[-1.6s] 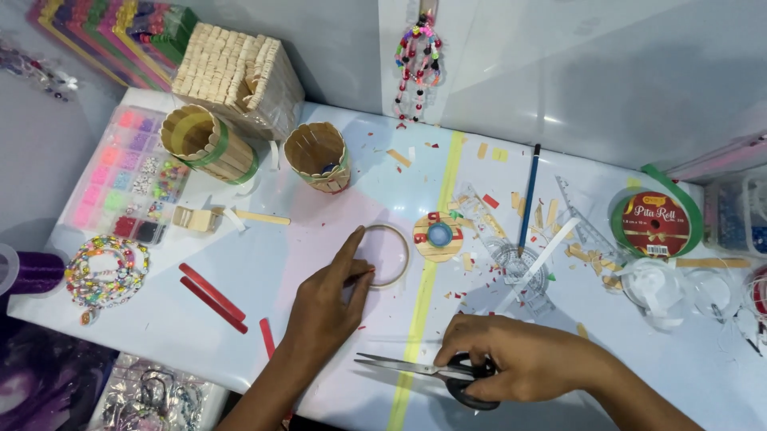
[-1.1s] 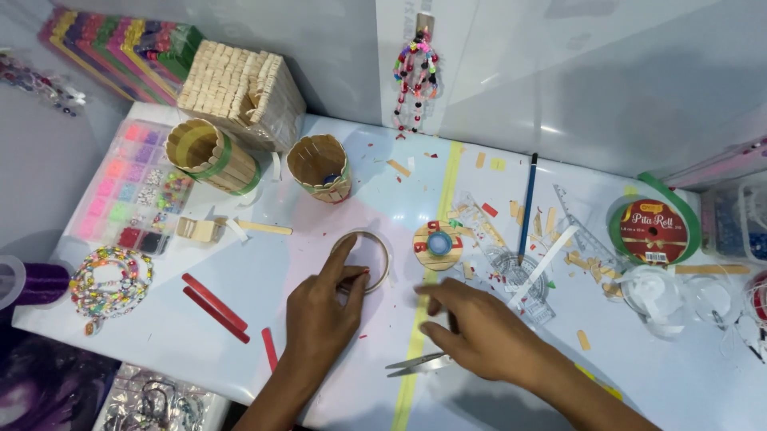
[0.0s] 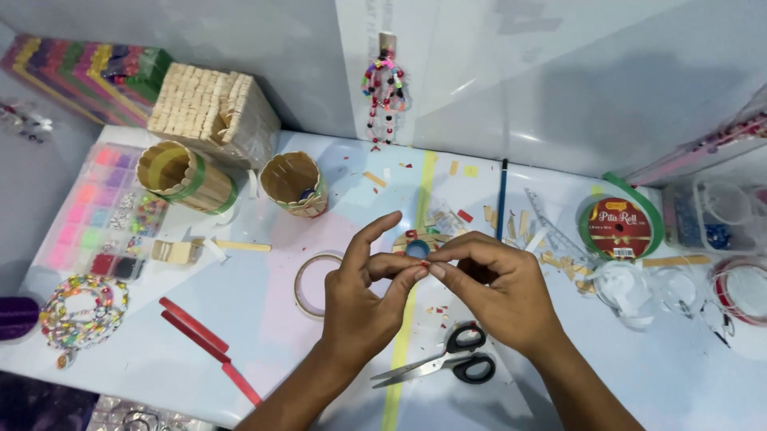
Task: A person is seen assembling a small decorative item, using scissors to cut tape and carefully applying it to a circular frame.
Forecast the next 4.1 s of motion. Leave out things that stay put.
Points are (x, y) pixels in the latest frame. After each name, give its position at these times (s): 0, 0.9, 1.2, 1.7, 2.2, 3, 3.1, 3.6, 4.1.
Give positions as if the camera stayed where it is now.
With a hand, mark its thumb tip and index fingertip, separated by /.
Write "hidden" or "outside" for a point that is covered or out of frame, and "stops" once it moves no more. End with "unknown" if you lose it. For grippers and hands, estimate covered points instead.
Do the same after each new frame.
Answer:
small red craft piece with tape: (425, 266) (455, 209) (443, 222) (436, 226) (434, 231) (444, 226) (441, 228) (434, 232) (440, 228)
left hand: (422, 268)/(396, 217) (421, 225)/(411, 173) (438, 228)/(441, 224) (427, 238)/(430, 240) (427, 242)/(431, 247) (443, 234)/(441, 230) (438, 233)/(441, 236) (430, 237)/(430, 242) (436, 237)/(436, 242)
right hand: (433, 268)/(427, 261) (467, 203)/(457, 210) (453, 217)/(445, 222) (447, 217)/(439, 227) (442, 225)/(438, 235) (451, 214)/(447, 223) (448, 219)/(444, 226) (460, 212)/(450, 207) (450, 219)/(446, 213)

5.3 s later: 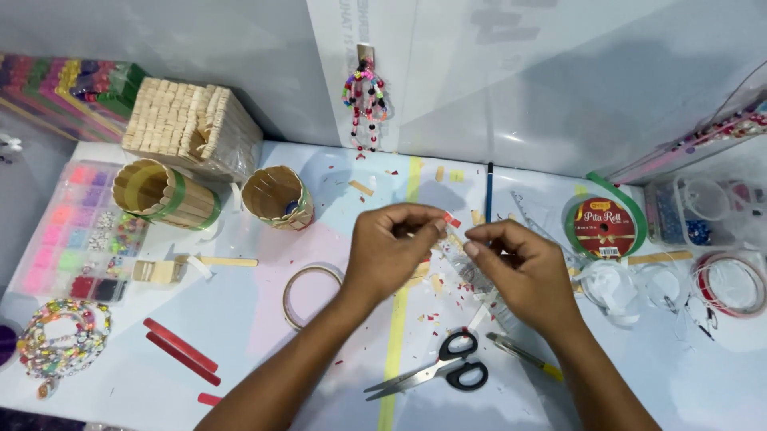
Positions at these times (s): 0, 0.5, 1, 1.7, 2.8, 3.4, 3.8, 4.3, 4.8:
black-handled scissors: (436, 369) (436, 369) (436, 369) (436, 370) (460, 311) (452, 293) (451, 286) (450, 282) (446, 280)
small red craft piece with tape: (447, 218) (457, 237) (449, 249) (413, 233) (410, 227) (433, 235) stops
red popsicle stick: (216, 402) (232, 407) stops
left hand: (441, 225)/(445, 214) (449, 246)/(453, 247) (445, 259)/(446, 250) (410, 240)/(405, 227) (404, 235)/(392, 207) (430, 244)/(411, 211) (433, 245)/(415, 215) stops
right hand: (473, 247)/(470, 236) (466, 234)/(461, 237) (459, 246)/(454, 249) (476, 373)/(456, 344) (458, 362)/(460, 313) (452, 333)/(449, 290) (450, 323)/(446, 284) (445, 317)/(442, 282) (444, 313)/(438, 283)

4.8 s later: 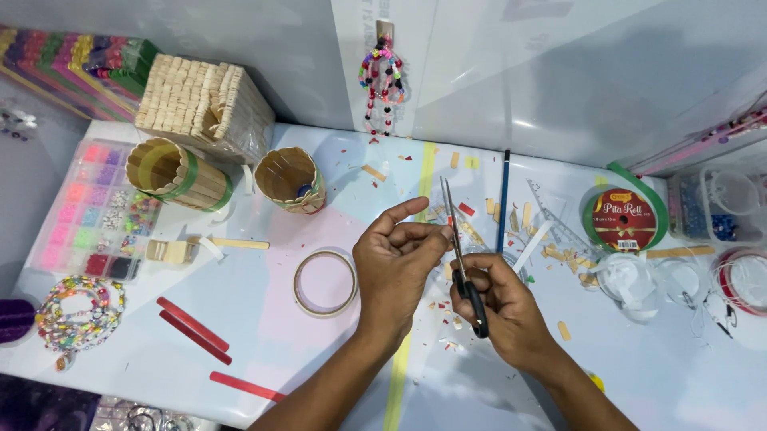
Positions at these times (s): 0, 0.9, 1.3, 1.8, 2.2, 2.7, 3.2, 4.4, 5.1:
black-handled scissors: (461, 267) (463, 266) (466, 265) (438, 281) (423, 297) (408, 308) stops
small red craft piece with tape: (451, 223) (453, 223) (457, 222) (428, 245) (408, 257) (391, 275) (392, 277) (396, 277) (385, 276)
left hand: (449, 229)/(429, 203) (451, 230)/(434, 204) (455, 230)/(438, 206) (423, 252)/(416, 227) (401, 252)/(407, 256) (386, 269)/(388, 273) (384, 274)/(387, 277) (387, 267)/(392, 275) (378, 265)/(379, 270)
right hand: (457, 300)/(452, 270) (460, 300)/(454, 272) (463, 302)/(458, 272) (436, 310)/(433, 283) (423, 326)/(416, 297) (408, 338)/(404, 312) stops

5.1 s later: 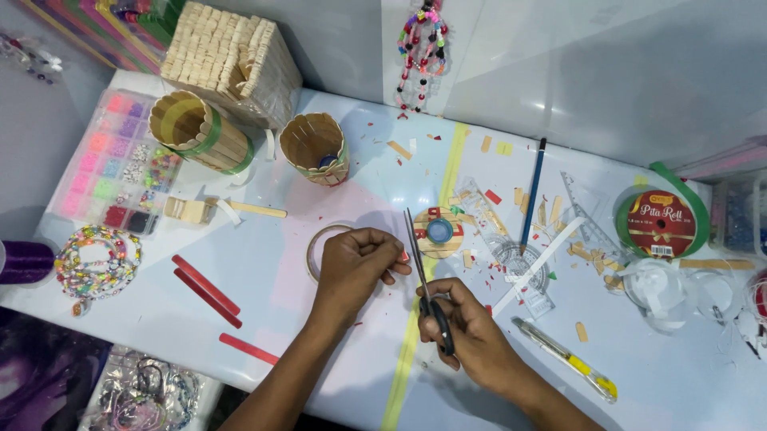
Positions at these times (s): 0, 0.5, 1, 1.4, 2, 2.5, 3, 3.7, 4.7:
black-handled scissors: (424, 289) (449, 271) (460, 270) (458, 276) (463, 273) (465, 289) stops
small red craft piece with tape: (405, 256) (413, 256) (422, 256) (429, 257) (408, 221) (439, 244) (446, 254) stops
left hand: (399, 244)/(400, 249) (410, 285)/(408, 288) (422, 254)/(411, 225) (428, 260)/(426, 259) (401, 225)/(406, 231) (434, 244)/(436, 245) (437, 254)/(441, 256) stops
right hand: (423, 320)/(419, 296) (451, 308)/(460, 271) (467, 297)/(474, 259) (465, 304)/(471, 261) (465, 315)/(467, 275) (471, 324)/(450, 287) (469, 324)/(450, 287) (466, 326)/(446, 289) (467, 327)/(445, 291)

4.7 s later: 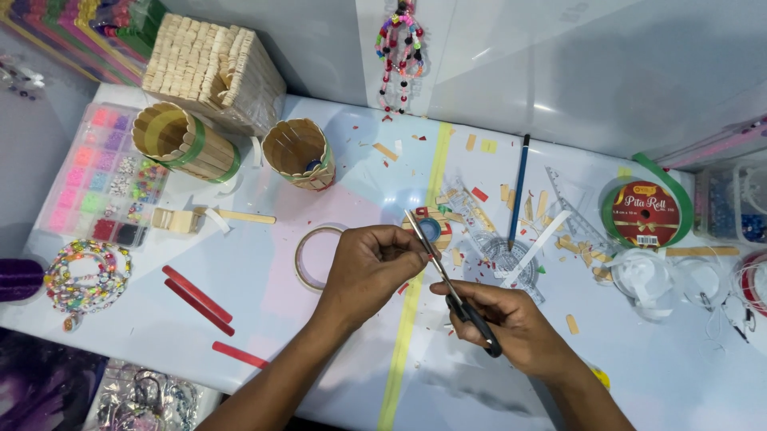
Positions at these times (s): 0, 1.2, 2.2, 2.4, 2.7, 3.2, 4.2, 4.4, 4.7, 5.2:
left hand: (421, 256)/(426, 260) (427, 246)/(429, 254) (426, 262)/(427, 258) (427, 264)/(428, 265) (426, 269)/(425, 271) (425, 273)/(422, 277) (427, 264)/(427, 268) (425, 254)/(422, 261) (418, 258)/(422, 264) (418, 259)/(424, 265)
right hand: (456, 325)/(434, 289) (455, 322)/(435, 284) (449, 326)/(431, 286) (460, 341)/(434, 291) (462, 345)/(435, 299) (459, 330)/(430, 303) (463, 325)/(434, 292) (462, 324)/(433, 293) (460, 328)/(436, 294) (460, 334)/(444, 289)

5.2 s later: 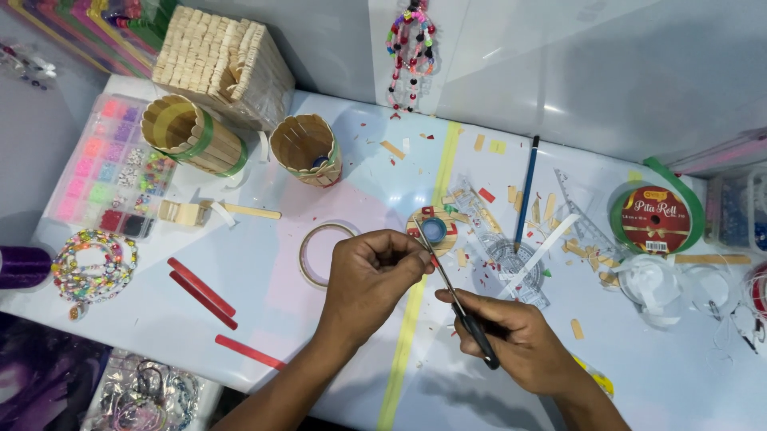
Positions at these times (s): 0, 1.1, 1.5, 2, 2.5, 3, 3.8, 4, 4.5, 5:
black-handled scissors: (453, 295) (449, 281) (447, 284) (441, 283) (443, 269) (463, 263) (472, 274) (468, 275) (476, 272) (516, 244)
small red craft piece with tape: (431, 256) (436, 257) (432, 258) (426, 265) (428, 254) (455, 249) (466, 244) (459, 241) (451, 238) (457, 231)
left hand: (423, 259)/(429, 265) (436, 261)/(434, 257) (430, 263)/(431, 260) (423, 269)/(427, 266) (424, 256)/(426, 255) (451, 253)/(453, 250) (462, 250)/(466, 238) (456, 249)/(461, 240) (449, 238)/(451, 243) (447, 233)/(453, 229)
right hand: (464, 336)/(448, 290) (451, 321)/(451, 269) (454, 320)/(457, 277) (449, 315)/(451, 278) (451, 300)/(452, 265) (467, 299)/(472, 264) (469, 314)/(466, 267) (458, 320)/(463, 266) (465, 306)/(471, 258) (497, 281)/(507, 237)

